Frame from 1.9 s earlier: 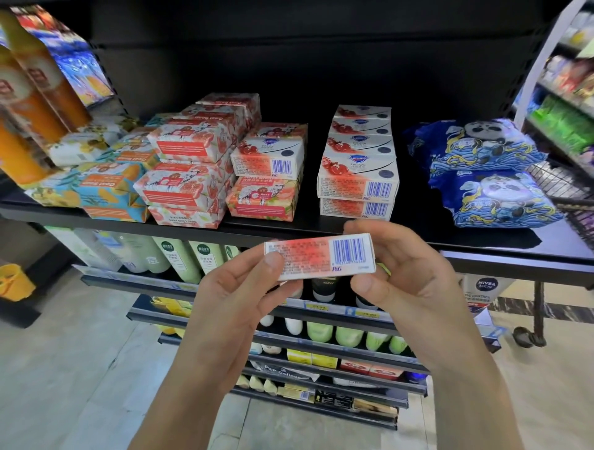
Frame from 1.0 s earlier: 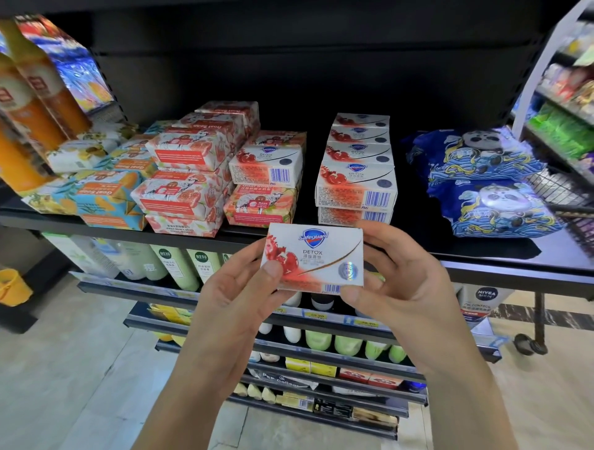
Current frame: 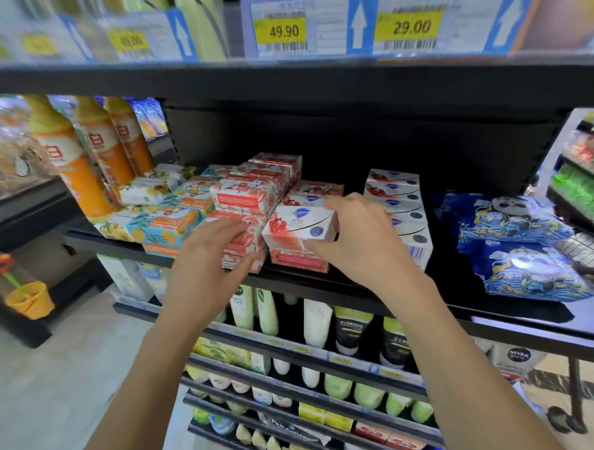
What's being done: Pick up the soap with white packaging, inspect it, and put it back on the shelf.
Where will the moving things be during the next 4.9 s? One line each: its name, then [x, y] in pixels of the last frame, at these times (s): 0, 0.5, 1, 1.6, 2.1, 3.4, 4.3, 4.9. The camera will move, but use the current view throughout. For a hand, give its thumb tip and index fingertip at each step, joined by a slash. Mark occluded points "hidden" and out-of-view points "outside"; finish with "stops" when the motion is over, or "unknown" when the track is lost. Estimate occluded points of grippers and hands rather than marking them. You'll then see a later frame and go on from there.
white pomegranate soap box: [414, 245] [414, 245] [394, 238] [387, 274] [385, 313] [399, 323] [389, 318] [397, 322]
left hand: [253, 256]/[245, 229] [251, 253]/[245, 228] [250, 253]/[245, 229] [336, 275]/[316, 241] [341, 307]/[334, 279] [347, 317]/[349, 298] [341, 317]/[344, 299] [349, 324]/[348, 288]
right hand: [306, 240]/[325, 205] [347, 234]/[371, 195] [387, 255]/[419, 215] [372, 303]/[407, 244] [401, 325]/[405, 275] [423, 320]/[397, 304] [407, 347]/[416, 283] [424, 332]/[417, 296]

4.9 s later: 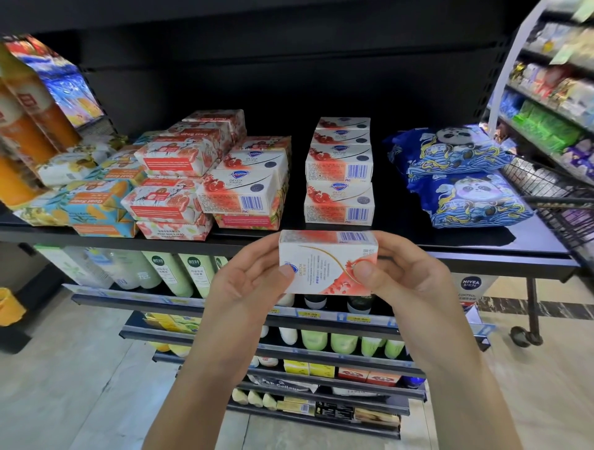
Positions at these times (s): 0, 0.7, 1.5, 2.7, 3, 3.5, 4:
white pomegranate soap box: [328, 263] [322, 254] [322, 257] [259, 131] stops
white pomegranate soap box: [339, 161] [339, 161] [339, 161] [339, 161] [339, 161] [334, 161] [335, 175]
left hand: [289, 274]/[290, 239] [286, 253]/[301, 252] [274, 255]/[289, 241] [267, 255]/[257, 236] stops
right hand: [362, 270]/[358, 236] [350, 281]/[357, 230] [353, 287]/[362, 234] [266, 131]/[286, 105] [289, 132]/[306, 100] [333, 177]/[356, 144] [335, 200]/[365, 150]

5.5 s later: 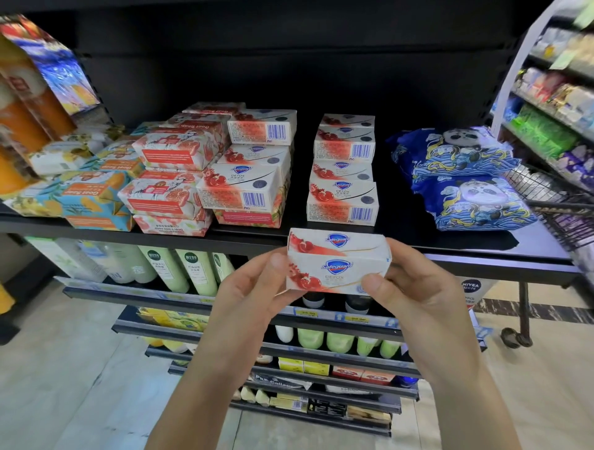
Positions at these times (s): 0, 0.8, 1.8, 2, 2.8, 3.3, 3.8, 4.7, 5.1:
white pomegranate soap box: [337, 261] [336, 269] [320, 277] [323, 282] [327, 274] [330, 278] [322, 261] [253, 139] [252, 143]
left hand: [286, 257]/[310, 255] [288, 268]/[295, 249] [285, 280]/[289, 255] [288, 283]/[290, 253] [292, 276]/[292, 263] [293, 287]/[290, 247] [280, 268]/[286, 251] [278, 257]/[273, 232] [277, 256]/[273, 233]
right hand: [369, 283]/[366, 243] [366, 263]/[348, 259] [360, 278]/[354, 249] [362, 281]/[349, 261] [355, 286]/[354, 247] [354, 286]/[354, 259] [346, 301]/[362, 234] [261, 151]/[290, 120] [333, 215]/[361, 173]

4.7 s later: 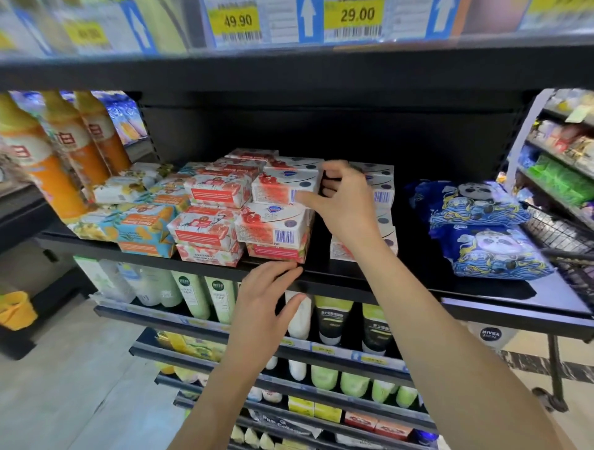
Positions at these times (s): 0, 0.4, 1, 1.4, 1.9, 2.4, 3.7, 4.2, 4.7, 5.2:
white pomegranate soap box: [357, 248] [363, 241] [364, 272] [353, 296] [355, 301] [354, 297] [349, 296] [352, 305] stops
left hand: [302, 291]/[298, 268] [300, 291]/[297, 268] [310, 282]/[308, 264] [323, 302]/[323, 281] [326, 304]/[319, 276] [316, 282]/[339, 295] [309, 296]/[322, 290] [314, 304]/[316, 281] [307, 286]/[329, 296] [313, 299]/[324, 292]
right hand: [293, 195]/[319, 169] [355, 255]/[382, 218] [365, 300]/[390, 248] [366, 320]/[390, 265] [382, 308]/[374, 285] [378, 324]/[379, 282] [379, 332]/[385, 271] [387, 312]/[378, 288] [382, 324]/[381, 287] [388, 307]/[373, 292]

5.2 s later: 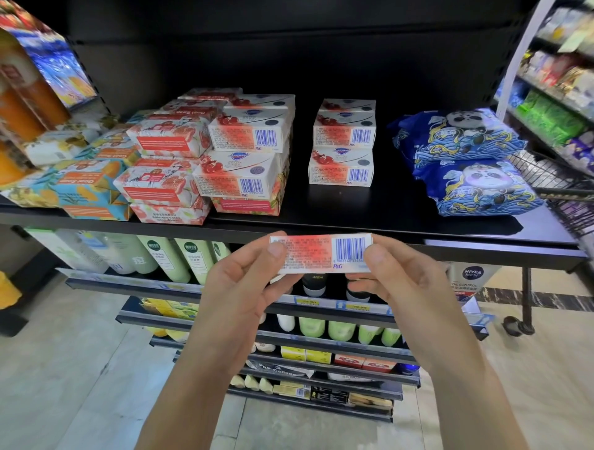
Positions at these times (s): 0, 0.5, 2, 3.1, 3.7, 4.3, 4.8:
white pomegranate soap box: [321, 253] [319, 261] [236, 148] stops
white pomegranate soap box: [341, 165] [341, 165] [341, 165] [331, 175] [318, 242] [325, 255] [326, 250]
left hand: [282, 250]/[297, 243] [277, 250]/[278, 227] [268, 241]/[262, 219] [268, 243]/[262, 220] [286, 247]/[302, 236] [292, 261]/[297, 236] [281, 250]/[307, 250]
right hand: [364, 252]/[351, 238] [346, 279]/[351, 239] [249, 165]/[277, 124] [339, 196]/[366, 165] [339, 279]/[356, 211] [359, 259]/[351, 230] [361, 272]/[363, 228]

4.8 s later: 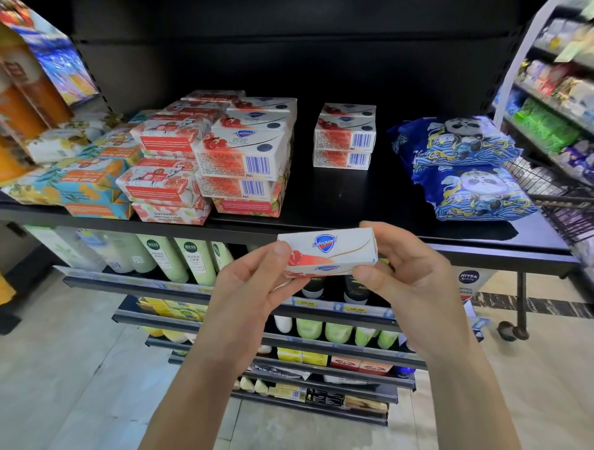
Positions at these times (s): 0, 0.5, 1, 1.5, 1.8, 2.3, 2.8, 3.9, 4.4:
left hand: [282, 251]/[307, 252] [292, 254]/[294, 243] [295, 259]/[292, 222] [286, 240]/[304, 242] [286, 258]/[296, 238] [301, 260]/[293, 235] [283, 254]/[309, 255] [299, 264]/[291, 223] [284, 255]/[283, 231]
right hand: [360, 274]/[362, 230] [376, 259]/[363, 230] [357, 271]/[360, 234] [359, 286]/[368, 220] [374, 261]/[368, 217] [368, 264]/[361, 232] [362, 276]/[363, 235] [363, 281]/[362, 230] [350, 280]/[368, 212]

